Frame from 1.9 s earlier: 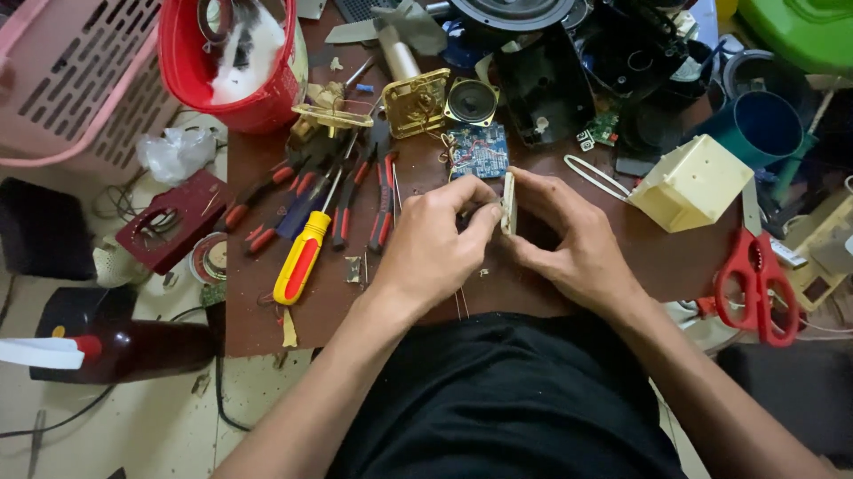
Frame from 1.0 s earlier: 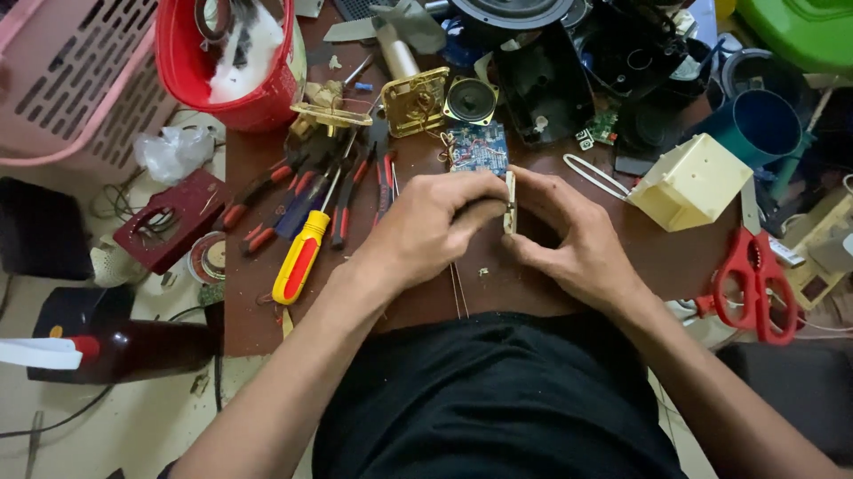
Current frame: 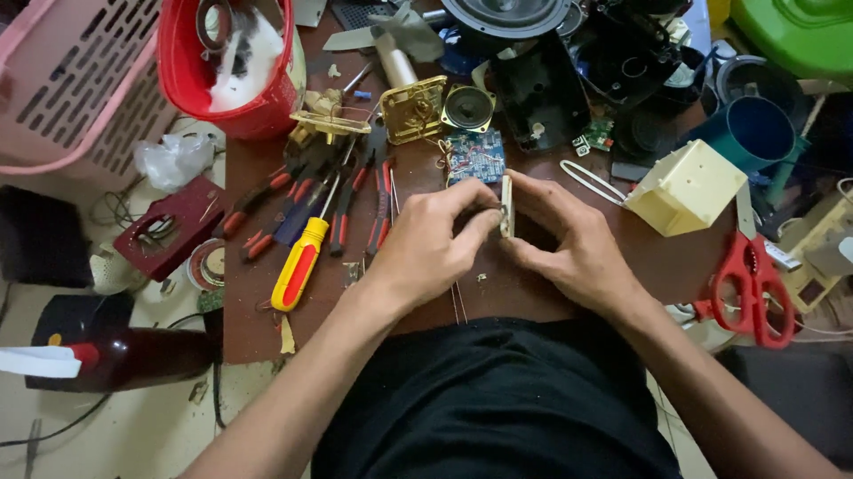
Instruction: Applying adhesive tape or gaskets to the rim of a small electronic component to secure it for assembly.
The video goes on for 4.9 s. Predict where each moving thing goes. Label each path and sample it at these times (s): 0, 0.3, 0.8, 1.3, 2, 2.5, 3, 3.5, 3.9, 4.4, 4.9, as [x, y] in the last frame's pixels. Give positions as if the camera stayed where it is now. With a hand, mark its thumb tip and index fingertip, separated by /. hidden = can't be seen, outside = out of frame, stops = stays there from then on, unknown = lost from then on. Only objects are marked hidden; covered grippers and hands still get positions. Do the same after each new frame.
cream square plastic speaker frame: [507, 206] [506, 207] [513, 197] [515, 192] [500, 215] [500, 215] [500, 215] [501, 213] [511, 203] [505, 193] [508, 190]
double-edge razor blade: hidden [492, 207] [440, 193] [386, 178] [438, 217] [441, 217] [441, 216] [439, 216] [459, 208] [487, 197] [487, 200]
left hand: [496, 216]/[504, 216] [489, 210]/[493, 216] [508, 231]/[514, 231] [389, 180]/[396, 185] [447, 222]/[445, 203] [450, 224]/[445, 198] [446, 225]/[447, 211] [447, 222]/[443, 203] [454, 211]/[464, 210] [488, 198]/[491, 206] [496, 203]/[499, 208]
right hand: [500, 245]/[501, 173] [503, 244]/[502, 173] [504, 241]/[506, 167] [522, 213]/[550, 141] [525, 212]/[543, 211] [478, 231]/[531, 167] [495, 192]/[505, 180] [469, 230]/[528, 165] [495, 226]/[513, 157] [501, 233]/[497, 153] [502, 227]/[501, 155]

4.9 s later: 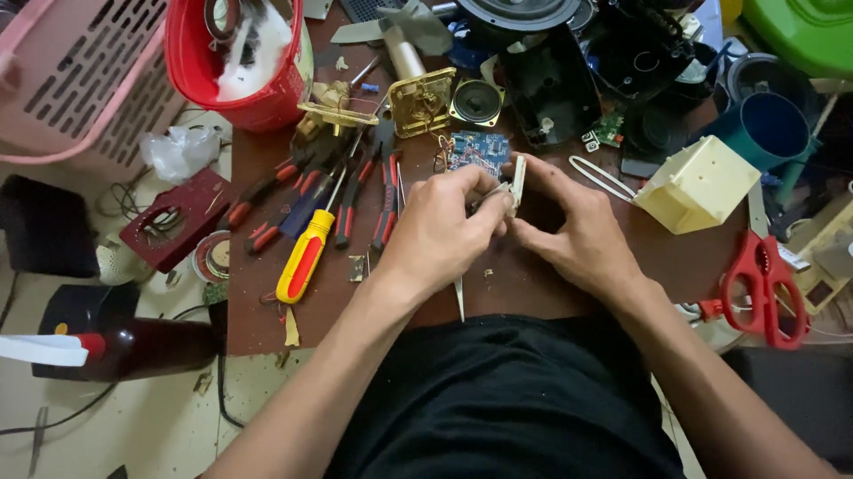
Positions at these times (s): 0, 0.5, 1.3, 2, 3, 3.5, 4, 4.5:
cream square plastic speaker frame: [517, 185] [517, 185] [515, 185] [549, 182] [535, 187] stops
double-edge razor blade: [498, 193] [509, 197] [508, 197] hidden [475, 235] stops
metal tweezers: [401, 192] [401, 192] [401, 192] [401, 192] [437, 196] [484, 190] [516, 224] [505, 222]
left hand: [506, 197]/[508, 202] [507, 202]/[509, 197] [506, 199]/[508, 196] [476, 200]/[480, 209] [419, 224]/[411, 220] [508, 192]/[512, 182] [529, 218]/[527, 218] [527, 213]/[535, 203]
right hand: [511, 223]/[511, 150] [510, 224]/[510, 152] [507, 223]/[513, 152] [514, 210]/[558, 153] [510, 224]/[532, 152] [518, 226]/[527, 152] stops

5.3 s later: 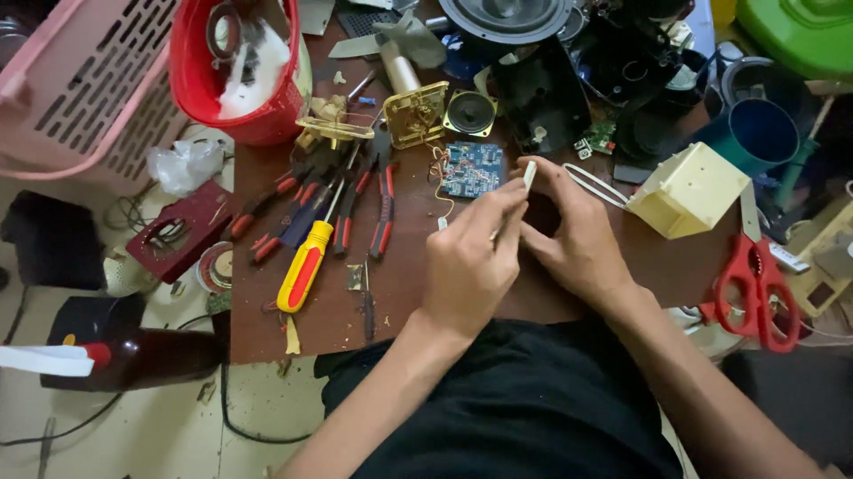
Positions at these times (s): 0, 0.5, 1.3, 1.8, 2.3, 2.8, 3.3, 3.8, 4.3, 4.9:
cream square plastic speaker frame: [526, 184] [524, 186] [547, 194] [547, 212] [545, 223] [543, 221] [542, 218] [548, 219] [550, 217] [567, 206]
metal tweezers: [503, 225] [490, 231] [463, 210] [486, 214] [521, 218] [517, 216] [522, 218] [511, 223] [512, 218] [486, 205]
left hand: [527, 199]/[530, 194] [514, 215]/[515, 208] [487, 198]/[481, 187] [511, 203]/[506, 194] [540, 210]/[535, 208] [534, 210]/[525, 205] [537, 208]/[530, 207] [537, 214]/[530, 209] [540, 206]/[532, 203] [509, 192]/[498, 188]
right hand: [514, 225]/[520, 156] [510, 228]/[517, 156] [506, 204]/[554, 180] [523, 201]/[543, 231] [536, 221]/[539, 183] [534, 215]/[542, 186] [532, 214]/[540, 186] [535, 214]/[542, 188] [539, 212]/[544, 186] [543, 195]/[567, 169]

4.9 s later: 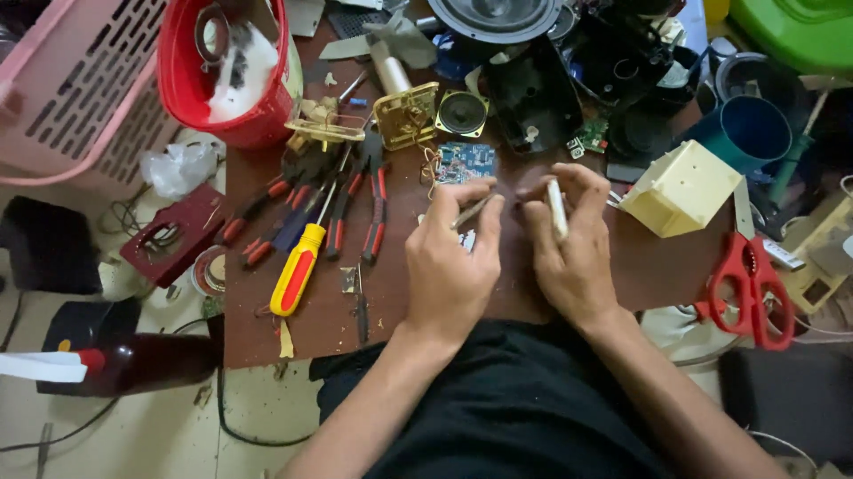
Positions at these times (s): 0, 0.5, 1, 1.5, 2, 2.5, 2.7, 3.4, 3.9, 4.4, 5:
cream square plastic speaker frame: [557, 209] [565, 210] [542, 230] [544, 233] [519, 244] [522, 242] [520, 249] [527, 267] [529, 265] [531, 259] [525, 252]
metal tweezers: [473, 210] [469, 211] [475, 208] [400, 181] hidden hidden hidden hidden [494, 229] hidden hidden
left hand: [498, 195]/[487, 192] [495, 203]/[484, 195] [504, 203]/[491, 195] [458, 170]/[411, 175] [436, 186]/[425, 160] [503, 217]/[504, 210] [493, 222]/[502, 212] [493, 248]/[494, 256] [501, 244]/[484, 257] [501, 236]/[487, 249] [498, 237]/[483, 245]
right hand: [533, 198]/[557, 171] [531, 195]/[529, 200] [521, 215]/[528, 198] [524, 214]/[530, 211] [501, 227]/[509, 223] [507, 221]/[501, 214] [508, 220]/[501, 218] [502, 227]/[508, 245] [504, 227]/[504, 243] [504, 225]/[505, 238] [507, 220]/[505, 234]

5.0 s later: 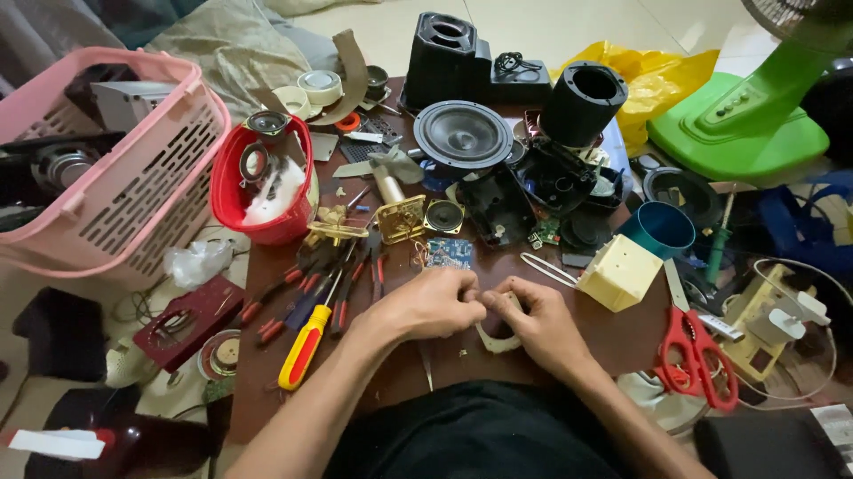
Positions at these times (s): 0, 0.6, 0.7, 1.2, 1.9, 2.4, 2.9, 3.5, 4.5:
cream square plastic speaker frame: [500, 322] [509, 292] [506, 295] [512, 294] [498, 285] [490, 288] [482, 295] stops
double-edge razor blade: [448, 315] [448, 315] [448, 315] [448, 315] [458, 305] [465, 298] [469, 292] [465, 296] [472, 311]
metal tweezers: hidden [458, 311] [456, 314] [437, 285] hidden hidden [392, 310] stops
left hand: [477, 310]/[465, 317] [454, 324]/[446, 306] [455, 326]/[448, 301] [430, 300]/[426, 291] [448, 315]/[439, 301] [463, 294]/[470, 288] [473, 297]/[478, 301] [468, 301]/[473, 307] [470, 316]/[473, 322]
right hand: [484, 295]/[482, 307] [508, 284]/[509, 275] [505, 288]/[505, 278] [496, 293]/[532, 255] [486, 308]/[498, 239] [469, 306]/[503, 236] [465, 326]/[471, 261] [467, 329]/[467, 266] [467, 322]/[470, 268]

